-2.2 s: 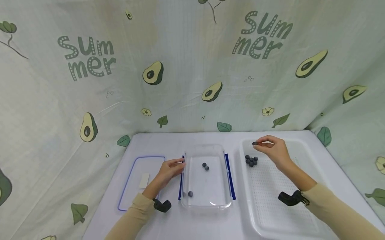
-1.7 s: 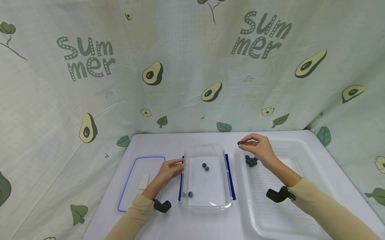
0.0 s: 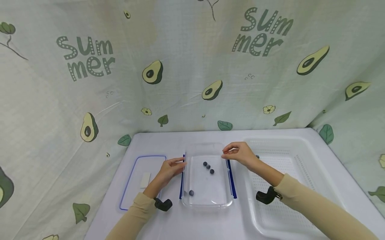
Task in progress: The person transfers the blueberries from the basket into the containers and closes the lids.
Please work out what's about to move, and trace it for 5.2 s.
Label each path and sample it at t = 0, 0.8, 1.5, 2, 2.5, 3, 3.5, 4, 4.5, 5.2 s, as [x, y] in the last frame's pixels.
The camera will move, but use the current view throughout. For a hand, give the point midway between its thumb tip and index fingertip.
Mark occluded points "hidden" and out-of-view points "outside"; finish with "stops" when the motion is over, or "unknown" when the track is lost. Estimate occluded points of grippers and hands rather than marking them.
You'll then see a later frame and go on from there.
blueberry: [257, 157] [257, 157] [257, 157] [257, 157] [257, 157] [257, 157] [257, 157] [257, 157] [261, 154] [260, 143]
right hand: [225, 156] [240, 148] [258, 149] [263, 151] [263, 155] [262, 157] [261, 157] [261, 157] [265, 154] [264, 142]

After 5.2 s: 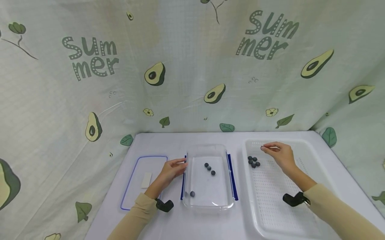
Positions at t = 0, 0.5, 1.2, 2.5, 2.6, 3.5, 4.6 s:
blueberry: [262, 148] [254, 143] [235, 148] [216, 158] [215, 159] [205, 186] [205, 186]
right hand: [267, 148] [257, 143] [239, 149] [219, 159] [218, 160] [224, 157] [254, 155]

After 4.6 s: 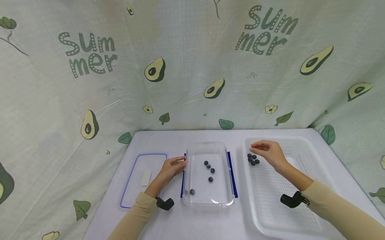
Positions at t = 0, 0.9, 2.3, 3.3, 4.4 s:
blueberry: [257, 161] [258, 157] [256, 166] [259, 159] [252, 154]
right hand: [254, 149] [261, 155] [260, 168] [262, 161] [255, 156]

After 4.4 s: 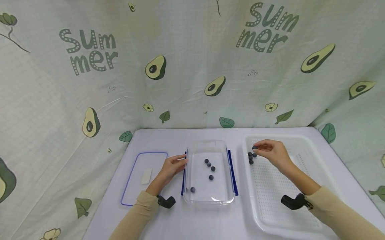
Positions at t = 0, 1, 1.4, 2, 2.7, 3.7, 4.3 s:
blueberry: [254, 147] [228, 152] [219, 165] hidden hidden hidden hidden
right hand: [257, 150] [229, 155] [224, 158] [235, 150] [253, 153] [255, 164] [254, 164]

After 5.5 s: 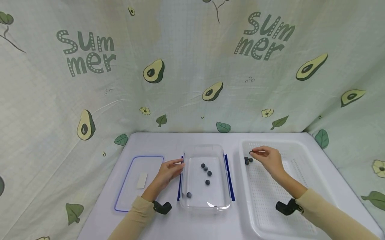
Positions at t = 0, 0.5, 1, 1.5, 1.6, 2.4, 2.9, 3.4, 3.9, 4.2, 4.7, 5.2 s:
blueberry: [251, 153] [245, 147] [232, 149] [219, 154] [218, 156] [210, 178] stops
right hand: [254, 154] [248, 148] [235, 151] [221, 156] [220, 158] [218, 164] [232, 153] [248, 149] [254, 153] [255, 155] [254, 160] [254, 160]

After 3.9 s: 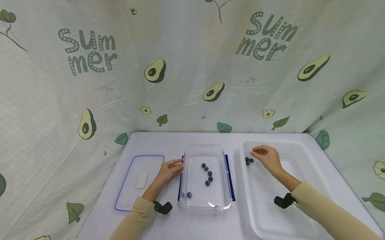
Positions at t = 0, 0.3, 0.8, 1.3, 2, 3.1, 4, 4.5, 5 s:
blueberry: [251, 160] [251, 160] [251, 160] [251, 159] [254, 157] [250, 147] [236, 150] [227, 158] [219, 168]
right hand: [255, 153] [256, 156] [255, 161] [255, 161] [258, 157] [254, 148] [239, 151] [229, 160] [222, 171]

